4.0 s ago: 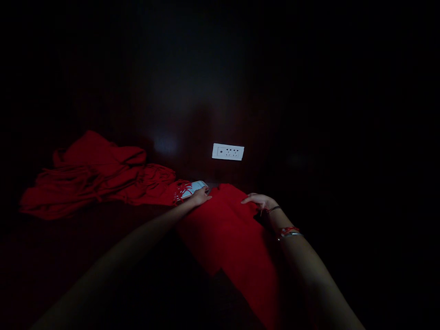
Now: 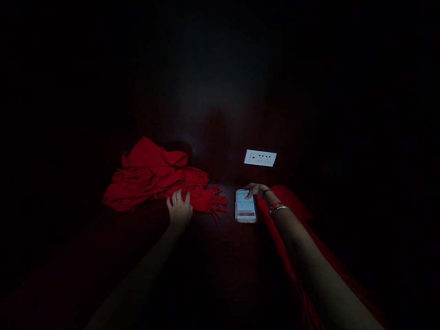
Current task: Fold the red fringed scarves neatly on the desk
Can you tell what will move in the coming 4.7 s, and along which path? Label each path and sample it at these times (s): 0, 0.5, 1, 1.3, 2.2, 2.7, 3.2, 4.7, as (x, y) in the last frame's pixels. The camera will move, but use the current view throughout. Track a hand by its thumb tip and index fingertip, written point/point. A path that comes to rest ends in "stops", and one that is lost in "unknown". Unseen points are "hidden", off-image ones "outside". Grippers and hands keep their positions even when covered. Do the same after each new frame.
red fringed scarf: (151, 179) (151, 179) (151, 179) (151, 179) (189, 160) (214, 213) (164, 240) (162, 229)
smartphone with lit screen: (245, 205) (234, 202) (235, 198) stops
left hand: (189, 204)/(189, 193) (190, 204)/(188, 192) (188, 204)/(187, 188) (173, 199)/(171, 184) (138, 193)/(126, 182) (200, 226)/(201, 206) (153, 220)/(149, 221) (251, 212)/(249, 202)
right hand: (244, 194)/(242, 188) (233, 197)/(231, 189) unknown

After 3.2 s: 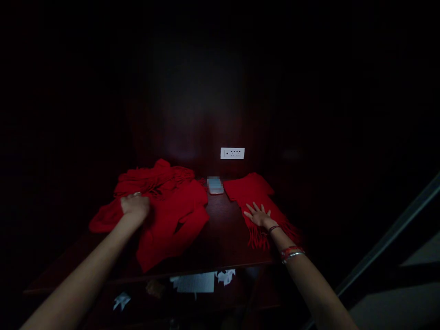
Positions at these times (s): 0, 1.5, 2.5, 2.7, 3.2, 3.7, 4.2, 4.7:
red fringed scarf: (258, 206) (258, 206) (248, 201) (248, 204) (248, 202) (255, 209) stops
left hand: (151, 201)/(149, 203) (223, 191)/(222, 186) (244, 195)/(241, 189) unknown
right hand: (244, 211)/(247, 203) (246, 184)/(251, 179) (253, 181)/(257, 179) (252, 180)/(253, 177) (249, 180)/(255, 178) (248, 185)/(254, 182) (239, 199)/(243, 192) (230, 205)/(234, 197)

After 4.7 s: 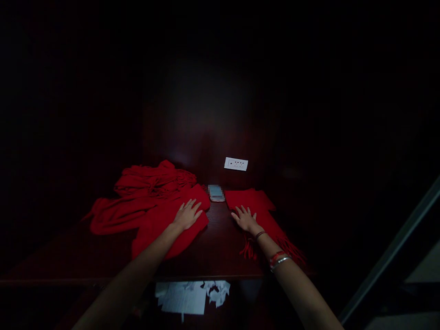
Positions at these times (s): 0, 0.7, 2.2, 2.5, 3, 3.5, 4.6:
red fringed scarf: (158, 220) (168, 222) (187, 222) (187, 223) (189, 222) (217, 195) (232, 190)
left hand: (200, 210)/(200, 202) (184, 203)/(182, 195) (193, 202)/(190, 198) (193, 200)/(192, 201) (186, 193)/(185, 195) (178, 173)/(176, 174) (211, 183)/(212, 185)
right hand: (231, 213)/(235, 207) (205, 207)/(201, 203) (197, 204)/(194, 207) (197, 204)/(193, 205) (210, 199)/(209, 200) (249, 172)/(250, 171) (254, 134)/(255, 137)

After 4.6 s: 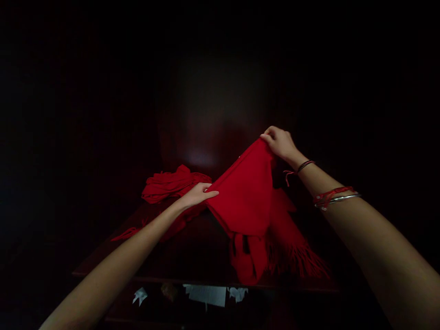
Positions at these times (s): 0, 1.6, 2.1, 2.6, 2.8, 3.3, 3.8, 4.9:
red fringed scarf: (244, 194) (255, 202) (260, 197) (260, 196) (243, 208) (268, 171) (283, 204) (295, 211)
left hand: (219, 193)/(220, 193) (197, 206)/(200, 200) (226, 182)/(230, 179) (197, 181)/(199, 181) (213, 173)/(217, 176) (187, 172)/(191, 164) (180, 142)/(174, 139) (243, 181)/(238, 175)
right hand: (261, 136)/(263, 139) (276, 151)/(274, 159) (288, 135)/(287, 143) (313, 156)/(319, 159) (251, 185)/(249, 170) (292, 100)/(286, 103) (275, 157)/(277, 161) (274, 148)/(280, 153)

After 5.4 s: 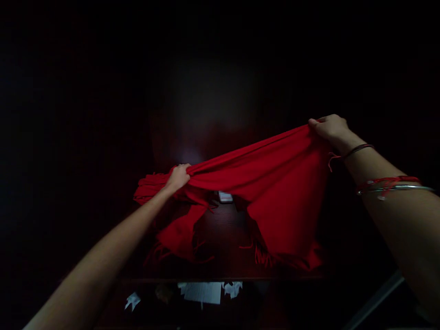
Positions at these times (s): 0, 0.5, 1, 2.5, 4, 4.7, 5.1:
red fringed scarf: (275, 183) (238, 229) (237, 229) (231, 217) (256, 206) (242, 213) (237, 216)
right hand: (307, 123)/(311, 129) (267, 168)/(272, 171) (265, 189)/(265, 184) (244, 173)/(244, 175) (282, 143)/(281, 144) (265, 191)/(264, 185) (205, 196)/(202, 196)

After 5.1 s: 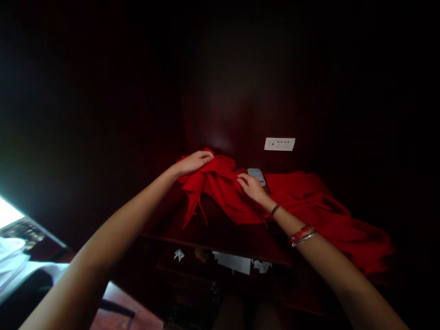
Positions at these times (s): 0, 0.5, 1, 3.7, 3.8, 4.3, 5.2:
red fringed scarf: (275, 202) (266, 196) (260, 194) (226, 197) (226, 198) (208, 194) (210, 199)
left hand: (214, 158)/(213, 164) (235, 191)/(232, 181) (222, 173)/(226, 169) (250, 191)/(251, 177) (244, 187)/(245, 176) (239, 184)/(238, 173) (240, 203)/(244, 204)
right hand: (239, 178)/(235, 178) (247, 151)/(245, 155) (247, 150)/(248, 153) (289, 136)/(285, 130) (282, 141)/(279, 135) (298, 203)/(300, 198) (304, 206)/(306, 208)

